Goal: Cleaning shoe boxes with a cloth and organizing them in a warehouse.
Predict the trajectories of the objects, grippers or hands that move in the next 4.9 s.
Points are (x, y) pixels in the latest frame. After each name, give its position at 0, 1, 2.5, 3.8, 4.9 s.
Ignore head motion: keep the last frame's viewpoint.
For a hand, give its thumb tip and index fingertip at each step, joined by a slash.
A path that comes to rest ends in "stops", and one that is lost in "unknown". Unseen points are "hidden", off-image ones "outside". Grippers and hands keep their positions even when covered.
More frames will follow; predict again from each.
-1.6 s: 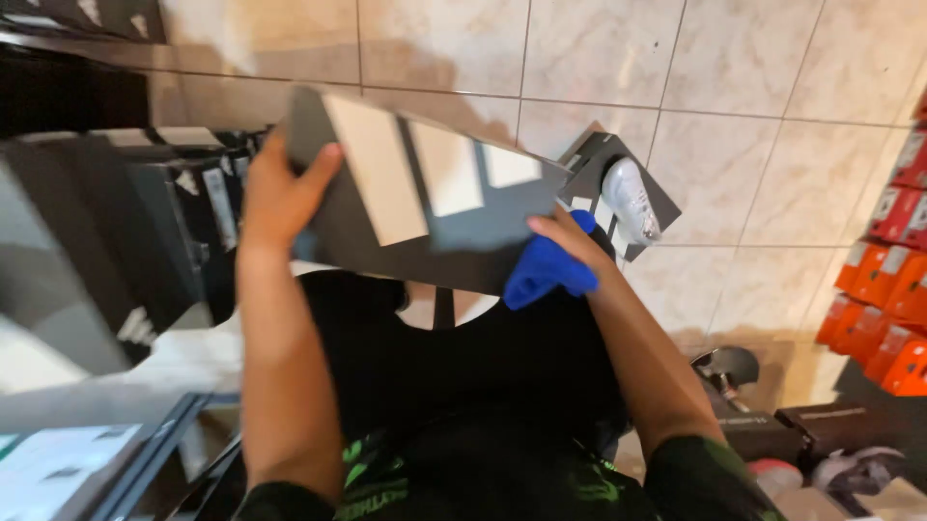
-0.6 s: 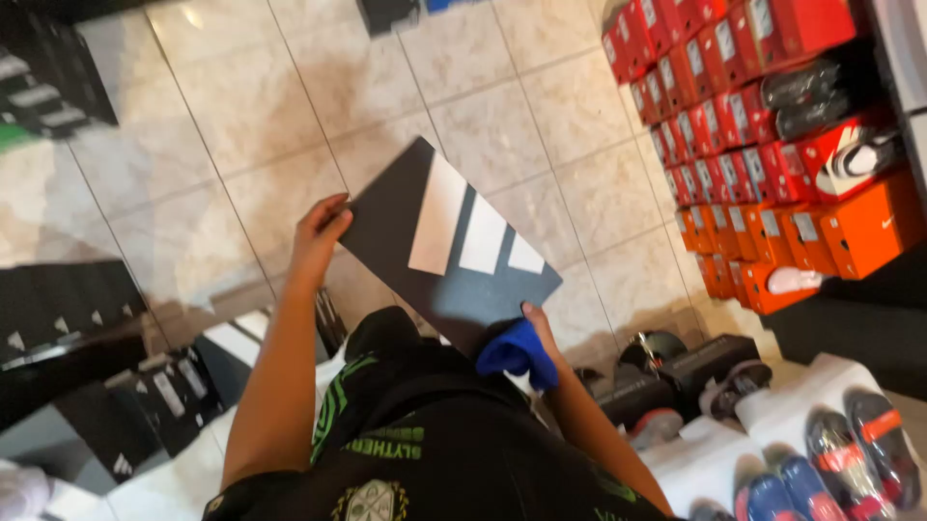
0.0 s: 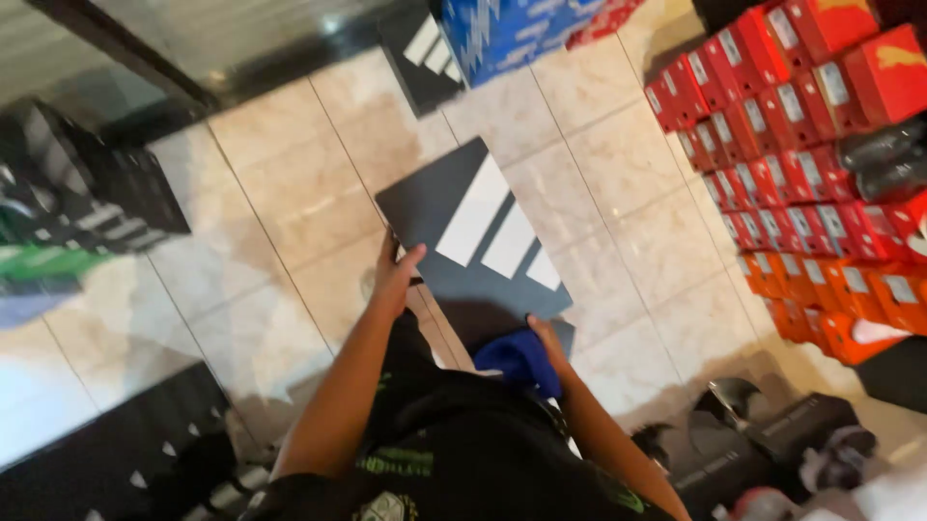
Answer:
blue cloth: (519, 362) (436, 140) (415, 128) (321, 401) (364, 452)
black Adidas shoe box: (475, 243) (422, 67) (440, 47) stops
black Adidas shoe box: (369, 486) (369, 486) (369, 486) (369, 486) (389, 455)
left hand: (427, 231)/(392, 215) (388, 51)/(378, 62) (371, 50)/(372, 57) (383, 338)/(382, 338) (375, 383)/(402, 396)
right hand: (525, 303)/(522, 305) (446, 112)/(453, 124) (435, 125)/(429, 131) (314, 399)/(310, 421) (401, 439)/(387, 440)

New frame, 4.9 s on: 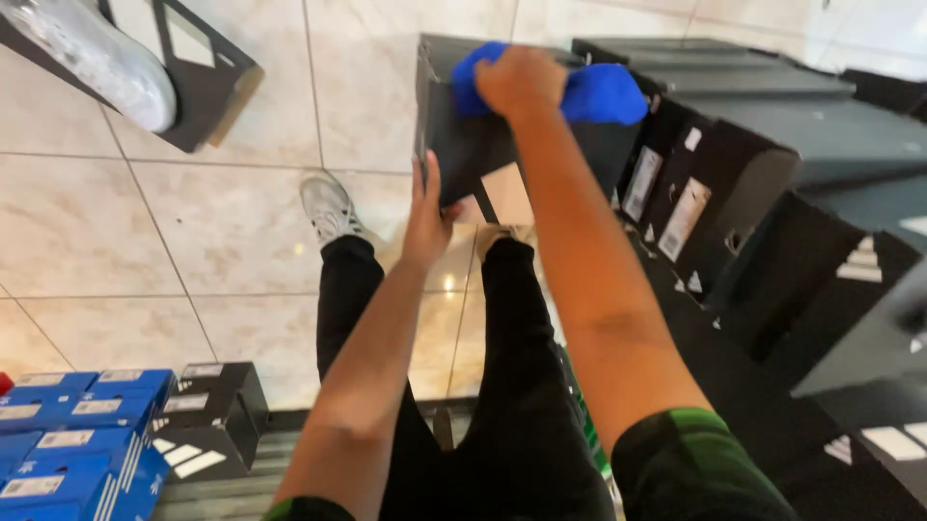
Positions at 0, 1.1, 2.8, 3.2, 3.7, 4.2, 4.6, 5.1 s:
blue cloth: (558, 90) (595, 99) (394, 172) (365, 209) (412, 123) (505, 117) (509, 106) (503, 101)
black Adidas shoe box: (507, 137) (491, 171) (512, 180) (506, 198) (519, 158) (475, 151) (496, 140) (488, 126)
left hand: (455, 201)/(428, 150) (427, 179)/(380, 152) (399, 151)/(400, 148) (368, 183)/(373, 172) (444, 144)/(401, 120) (613, 119)/(633, 97) (570, 81)/(565, 61) (584, 81)/(579, 70)
right hand: (482, 58)/(511, 61) (589, 104)/(594, 73) (527, 207)/(603, 183) (588, 240)/(618, 203) (673, 124)/(693, 75) (683, 86)/(662, 74) (654, 60)/(641, 8) (654, 51)/(645, 1)

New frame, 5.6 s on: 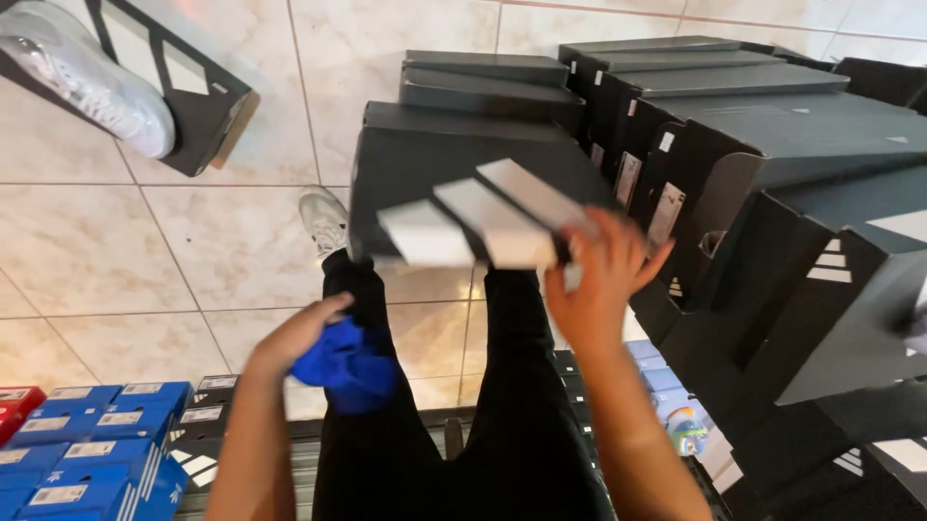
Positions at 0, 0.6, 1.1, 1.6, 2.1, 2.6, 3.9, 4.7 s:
blue cloth: (345, 365) (377, 260) (373, 279) (412, 266) (323, 344) (258, 491) (159, 518) outside
black Adidas shoe box: (478, 188) (465, 184) (479, 181) (468, 199) (398, 263) (307, 399) (210, 471) (200, 478)
left hand: (358, 291)/(359, 315) (413, 230)/(369, 183) (394, 256)/(373, 229) (447, 240)/(420, 208) (337, 307)/(318, 279) (257, 462)/(253, 426) (186, 501)/(170, 485) (179, 503)/(160, 486)
right hand: (558, 265)/(563, 228) (532, 194)/(549, 190) (525, 250)/(577, 236) (487, 221)/(519, 187) (424, 299)/(447, 266) (342, 419)/(362, 374) (223, 497)/(249, 465) (208, 485)/(228, 455)

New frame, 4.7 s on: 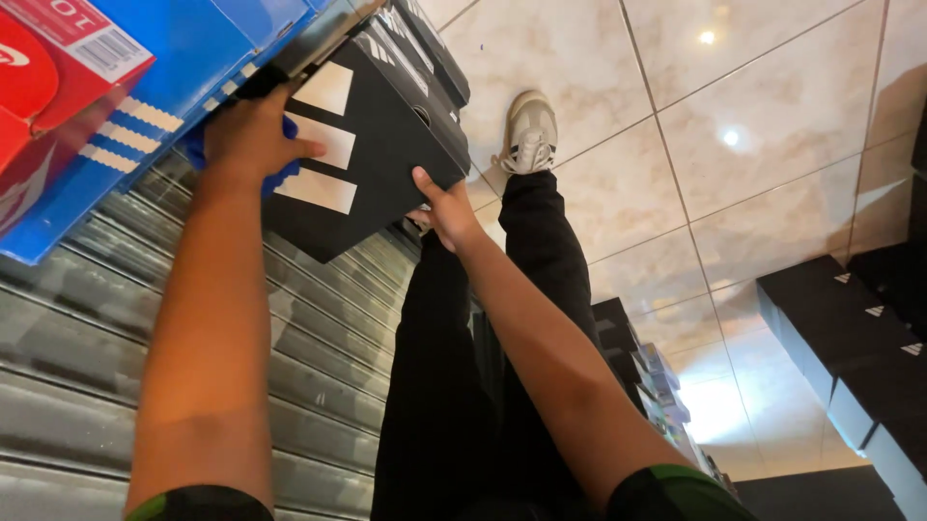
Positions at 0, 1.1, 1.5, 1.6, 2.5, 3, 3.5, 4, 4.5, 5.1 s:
blue cloth: (246, 152) (663, 315) (809, 318) (864, 312) outside outside outside outside outside (848, 231)
black Adidas shoe box: outside outside outside outside outside outside outside outside outside (921, 144)
left hand: (325, 150)/(295, 89) (691, 376)/(674, 358) (817, 336)/(807, 322) (859, 332)/(853, 323) outside outside outside outside outside outside
right hand: (418, 170)/(434, 154) (622, 342)/(639, 293) (789, 334)/(805, 307) (842, 336)/(862, 307) outside outside outside outside outside (863, 227)/(856, 214)

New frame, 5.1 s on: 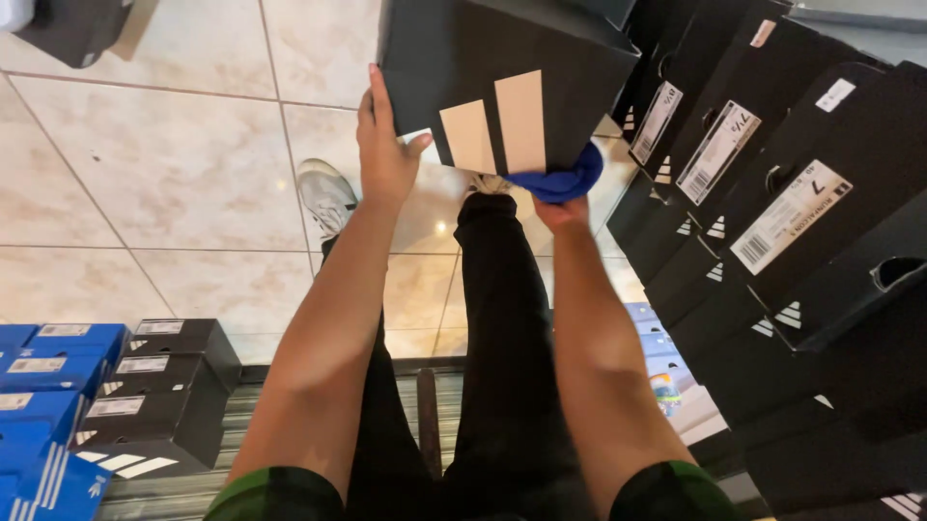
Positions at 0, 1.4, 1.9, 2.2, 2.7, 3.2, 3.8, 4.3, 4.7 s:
blue cloth: (562, 177) (343, 42) (399, 200) (405, 207) (545, 105) (635, 118) (611, 139) (308, 274) (364, 193)
black Adidas shoe box: (500, 87) (508, 64) (484, 84) (466, 89) (430, 85) (463, 75) (471, 75) (376, 85) (365, 101)
left hand: (436, 125)/(369, 67) (354, 79)/(356, 61) (393, 177)/(392, 128) (393, 177)/(391, 167) (501, 33)/(490, 11) (605, 130)/(607, 83) (578, 123)/(589, 89) (332, 206)/(329, 230) (372, 120)/(341, 77)
right hand: (570, 163)/(561, 150) (502, 147)/(524, 73) (549, 50)/(580, 7) (509, 28)/outside (615, 177)/(645, 79) (659, 130)/(686, 53) (688, 145)/(718, 53) (423, 215)/(452, 123) (449, 64)/(468, 32)

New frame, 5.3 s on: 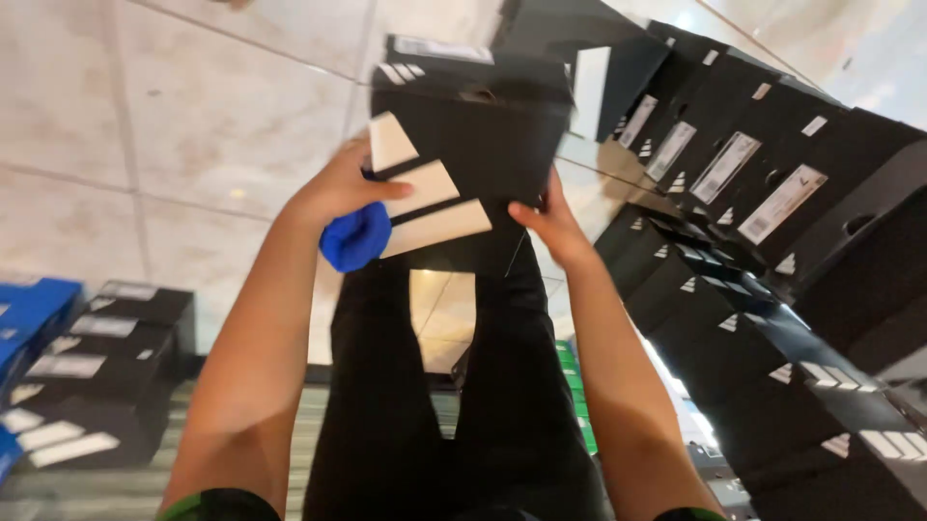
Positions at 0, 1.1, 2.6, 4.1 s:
blue cloth: (355, 236) outside (12, 520) (568, 39)
black Adidas shoe box: (466, 156) outside outside hidden
left hand: (420, 193)/(394, 129) outside/(36, 484) outside (463, 93)/(461, 78)
right hand: (503, 196)/(533, 153) (218, 452)/(229, 405) (129, 484)/(138, 427) (564, 72)/(615, 59)

